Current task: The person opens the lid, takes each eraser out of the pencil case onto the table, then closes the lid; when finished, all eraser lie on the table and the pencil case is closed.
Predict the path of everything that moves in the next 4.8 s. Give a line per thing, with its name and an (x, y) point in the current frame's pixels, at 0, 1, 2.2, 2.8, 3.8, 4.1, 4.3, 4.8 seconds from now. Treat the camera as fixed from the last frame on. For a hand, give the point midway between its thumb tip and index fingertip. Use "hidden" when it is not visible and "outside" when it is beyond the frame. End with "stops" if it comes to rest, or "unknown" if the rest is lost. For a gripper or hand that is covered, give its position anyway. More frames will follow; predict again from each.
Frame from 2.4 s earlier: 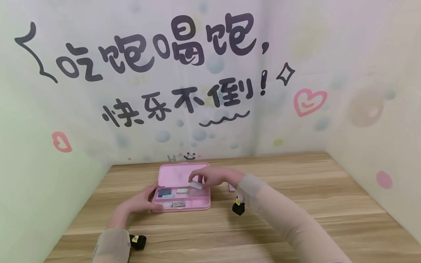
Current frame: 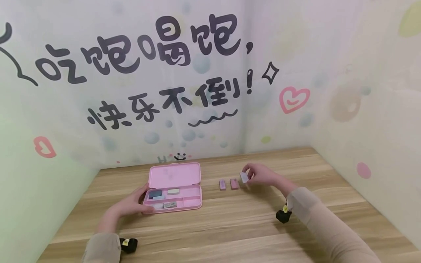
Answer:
right hand: (244, 178) (245, 182) (244, 183) (221, 177) (174, 187) (171, 189) stops

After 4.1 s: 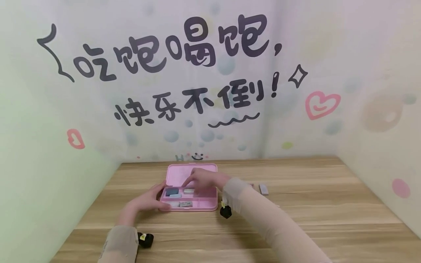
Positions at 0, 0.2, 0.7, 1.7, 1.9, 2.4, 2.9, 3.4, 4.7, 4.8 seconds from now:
pale greenish-white eraser: (189, 191) (189, 191) (189, 192) (198, 183) (203, 182) (217, 176) (236, 176) (255, 179) (275, 188) (275, 188)
right hand: (188, 189) (189, 191) (190, 191) (198, 183) (202, 183) (216, 179) (234, 178) (254, 181) (273, 188) (273, 189)

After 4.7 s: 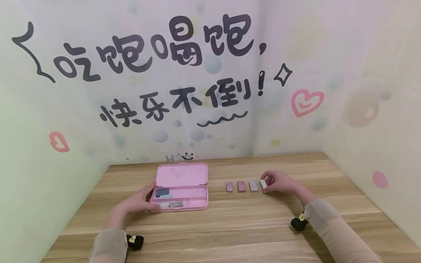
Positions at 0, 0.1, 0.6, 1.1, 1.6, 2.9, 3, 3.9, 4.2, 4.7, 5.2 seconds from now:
light blue eraser: (166, 197) (166, 197) (166, 197) (166, 197) (166, 197) (166, 197) (166, 197) (165, 196) (166, 195) (169, 188) (189, 179)
right hand: (261, 185) (262, 185) (261, 185) (260, 183) (229, 182) (169, 190) (168, 190) (164, 194) (164, 194) (168, 188) (188, 180)

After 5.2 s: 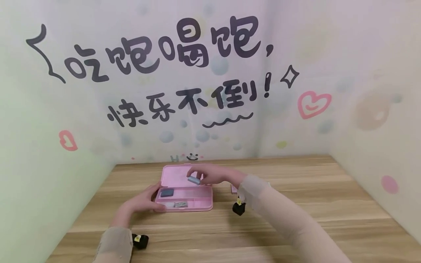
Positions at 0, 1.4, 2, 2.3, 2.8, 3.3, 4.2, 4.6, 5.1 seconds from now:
light blue eraser: (194, 180) (234, 192) (235, 198) stops
right hand: (193, 180) (233, 193) (235, 199) (235, 202) (235, 202) (235, 202) (230, 194) (203, 191) (180, 189)

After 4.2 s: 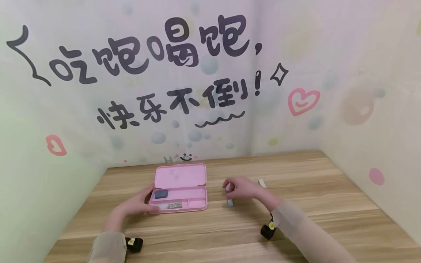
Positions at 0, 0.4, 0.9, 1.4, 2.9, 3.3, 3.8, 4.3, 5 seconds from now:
dark blue eraser: (161, 194) (161, 194) (161, 194) (161, 194) (161, 193) (161, 193) (162, 191) (175, 182) (196, 181)
right hand: (223, 193) (197, 191) (174, 190) (163, 193) (161, 193) (161, 193) (163, 191) (174, 181) (196, 182)

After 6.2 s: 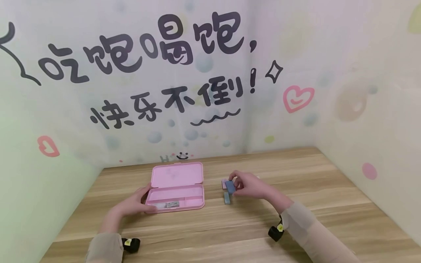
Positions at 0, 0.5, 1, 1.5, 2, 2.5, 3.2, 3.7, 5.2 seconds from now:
dark blue eraser: (230, 187) (236, 191) (238, 195) stops
right hand: (230, 188) (236, 191) (237, 196) (238, 197) (238, 197) (239, 198) (219, 192) (182, 193) (174, 205)

